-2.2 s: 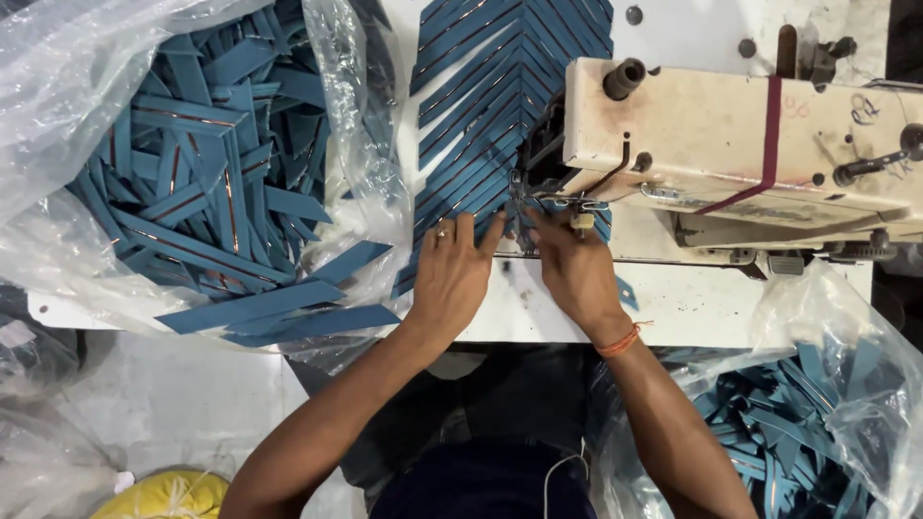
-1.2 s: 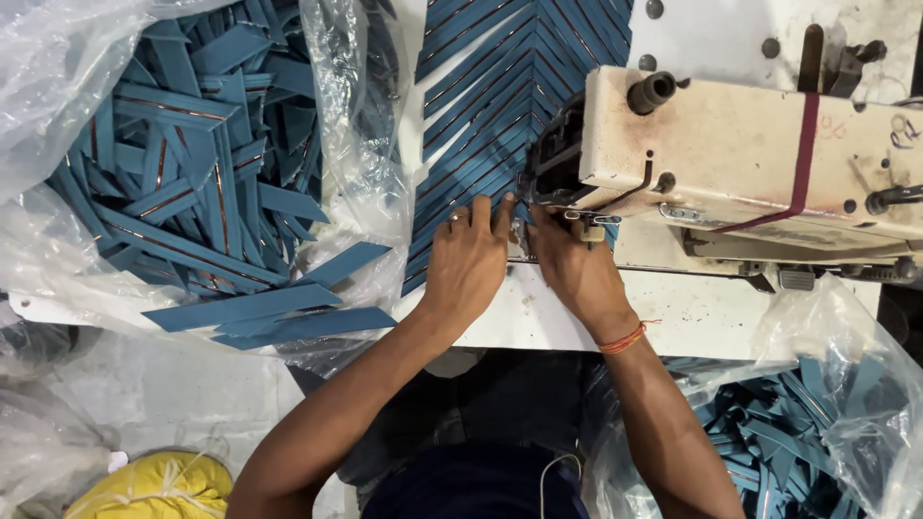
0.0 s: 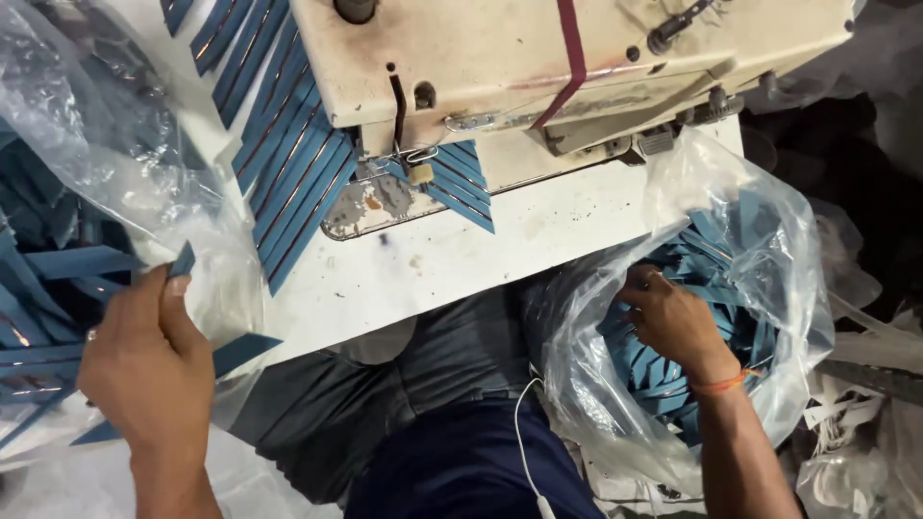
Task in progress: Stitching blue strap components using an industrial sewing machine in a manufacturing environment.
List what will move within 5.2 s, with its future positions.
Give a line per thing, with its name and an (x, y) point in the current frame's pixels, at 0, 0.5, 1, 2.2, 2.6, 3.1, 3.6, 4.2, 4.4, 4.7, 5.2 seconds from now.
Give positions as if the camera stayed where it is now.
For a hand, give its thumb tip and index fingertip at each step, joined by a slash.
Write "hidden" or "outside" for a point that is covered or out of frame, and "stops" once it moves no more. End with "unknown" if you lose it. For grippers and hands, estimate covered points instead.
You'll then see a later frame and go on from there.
chain of stitched blue straps: (296, 130) (296, 130) (296, 130) (303, 112) (301, 104) (298, 101) (294, 93) (291, 132) (291, 132) (291, 132) (294, 108)
blue strap with copper stripe: (130, 310) (184, 277) (263, 272) (318, 251) (317, 242) (316, 235) (319, 221) (316, 226) (316, 226) hidden hidden
blue strap with copper stripe: (129, 332) (129, 332) (129, 332) (129, 332) (129, 332) (129, 332) (129, 332) (132, 324) (153, 326) (290, 251) (312, 227)
blue strap with copper stripe: (642, 281) (704, 264) (442, 226) (436, 202) (431, 196) (431, 193) (431, 180) (448, 199) (448, 199) hidden hidden
blue strap with copper stripe: hidden hidden hidden hidden hidden hidden hidden (645, 290) (641, 298) (418, 204) (414, 194)
left hand: (185, 282)/(182, 273) (226, 224)/(217, 214) (308, 239)/(284, 205) (363, 227)/(350, 192) (357, 218)/(348, 184) (353, 204)/(345, 175) (342, 188)/(335, 152) (193, 286)/(184, 268) (194, 287)/(192, 275) (348, 215)/(350, 197) (361, 216)/(346, 182)
right hand: (627, 317)/(624, 297) (668, 277)/(668, 261) (461, 236)/(454, 207) (400, 216)/(389, 190) (390, 216)/(380, 186) (384, 203)/(381, 180) (376, 181)/(380, 177) (636, 295)/(640, 280) (628, 305)/(628, 289) (446, 228)/(453, 205) (394, 213)/(383, 187)

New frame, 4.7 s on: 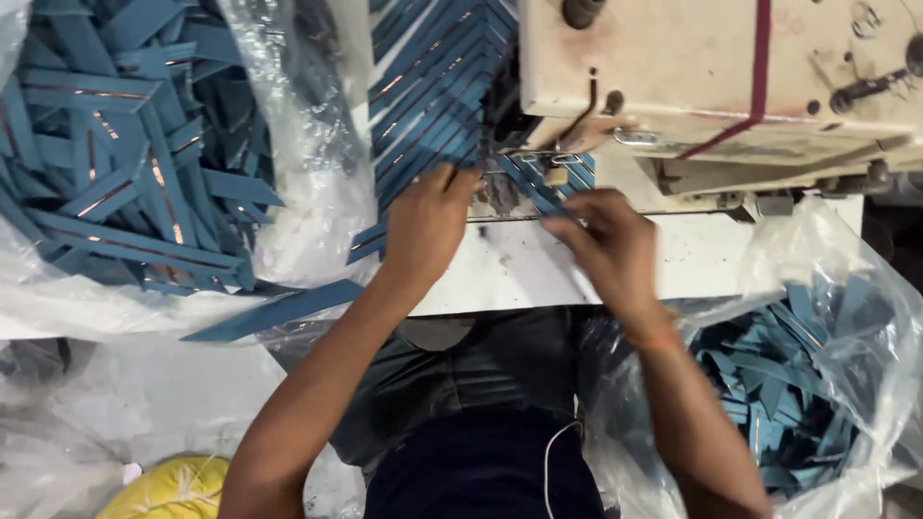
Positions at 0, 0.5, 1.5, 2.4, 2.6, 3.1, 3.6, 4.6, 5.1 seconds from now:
chain of stitched blue straps: (447, 87) (458, 80) (462, 78) (453, 97) (453, 97) (453, 97) (453, 97) (460, 77) (465, 75)
blue strap with copper stripe: (411, 211) (433, 195) (431, 179) (438, 190) (438, 190) hidden hidden hidden hidden
blue strap with copper stripe: (277, 311) (277, 311) (277, 311) (308, 277) (381, 249) (413, 212) (426, 209) (429, 202) (440, 191)
blue strap with copper stripe: (541, 198) (540, 187) (541, 179) (551, 195) (551, 195) (551, 195) (551, 195) hidden hidden
blue strap with copper stripe: hidden hidden hidden hidden hidden (763, 369) (570, 214) (553, 205) (557, 200)
left hand: (466, 193)/(473, 176) (475, 196)/(471, 162) (463, 168)/(468, 134) (324, 278)/(332, 246) (401, 249)/(407, 210) (453, 213)/(459, 180) (467, 206)/(470, 172) (471, 189)/(471, 156) (467, 178)/(477, 140)
right hand: (555, 228)/(568, 208) (507, 201)/(505, 174) (506, 173)/(508, 160) (776, 389)/(778, 367) (788, 380)/(788, 368) (767, 385)/(756, 349) (597, 258)/(592, 230) (519, 200)/(504, 169) (517, 177)/(517, 172)

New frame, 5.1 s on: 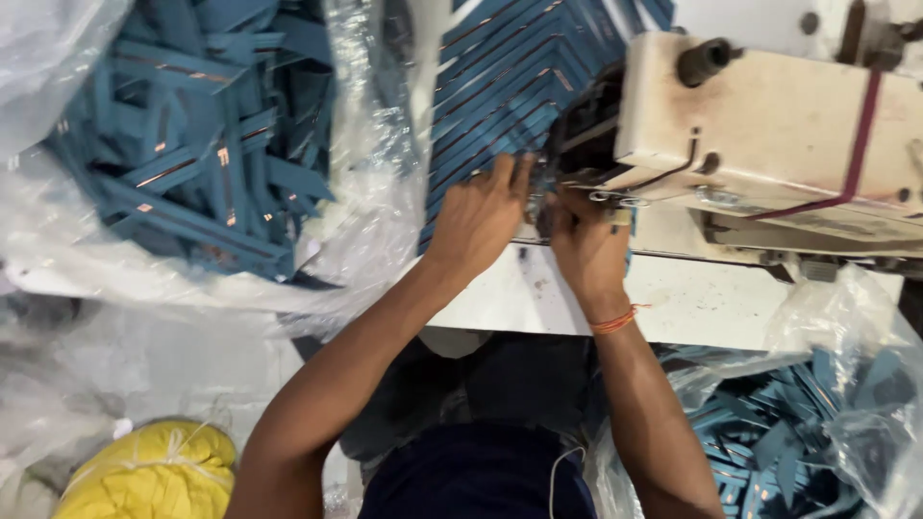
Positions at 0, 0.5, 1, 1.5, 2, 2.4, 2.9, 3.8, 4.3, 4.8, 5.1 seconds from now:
chain of stitched blue straps: (526, 94) (531, 111) (531, 111) (531, 111) (531, 111) (520, 103) (517, 103) (541, 63) (511, 99) stops
blue strap with copper stripe: (291, 177) (264, 177) (300, 160) (453, 224) (462, 228) (464, 227) (460, 219) (468, 203) (467, 226) stops
blue strap with copper stripe: hidden hidden (767, 451) (850, 443) (595, 267) (585, 233) (580, 223) (585, 221) (592, 245) stops
left hand: (503, 193)/(519, 155) (286, 200)/(285, 147) (355, 155)/(351, 140) (468, 224)/(449, 197) (506, 226)/(512, 202) (505, 226)/(510, 190) (497, 214)/(506, 183) (502, 199)/(515, 159) (605, 374)/(597, 362) (607, 381)/(599, 367) (531, 301)/(547, 279)
right hand: (555, 199)/(556, 193) (742, 404)/(753, 390) (751, 441)/(757, 429) (798, 440)/(813, 408) (573, 269)/(581, 236) (544, 231)/(551, 202) (539, 221)/(539, 191) (550, 203)/(554, 193) (740, 429)/(755, 412) (686, 404)/(700, 386) (705, 388)/(715, 372)

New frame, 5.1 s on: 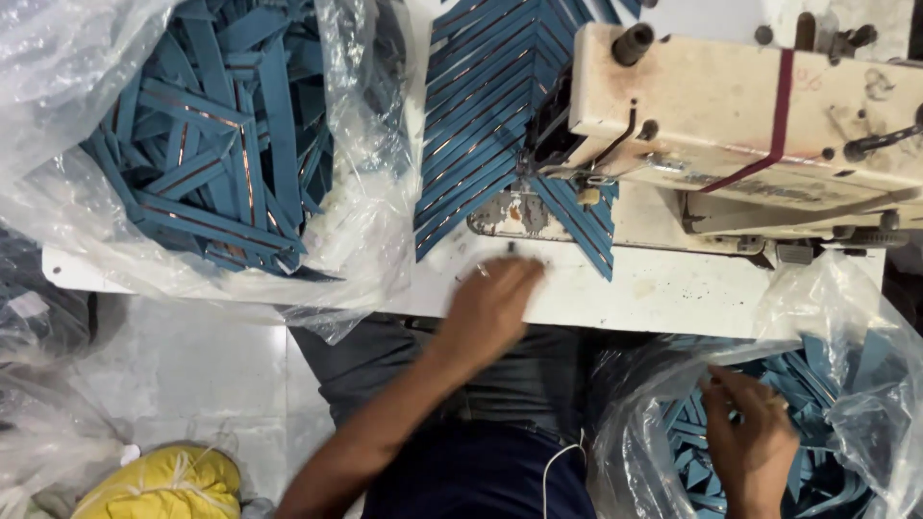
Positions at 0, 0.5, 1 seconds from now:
chain of stitched blue straps: (508, 115) (537, 89) (541, 74)
blue strap with copper stripe: (464, 216) (476, 194) (476, 174)
blue strap with copper stripe: (574, 228) (579, 227) (560, 201)
left hand: (530, 290)/(546, 269) (508, 202)/(513, 167) (510, 191)/(513, 155)
right hand: (703, 382)/(712, 367) (556, 213)/(551, 190) (551, 194)/(547, 175)

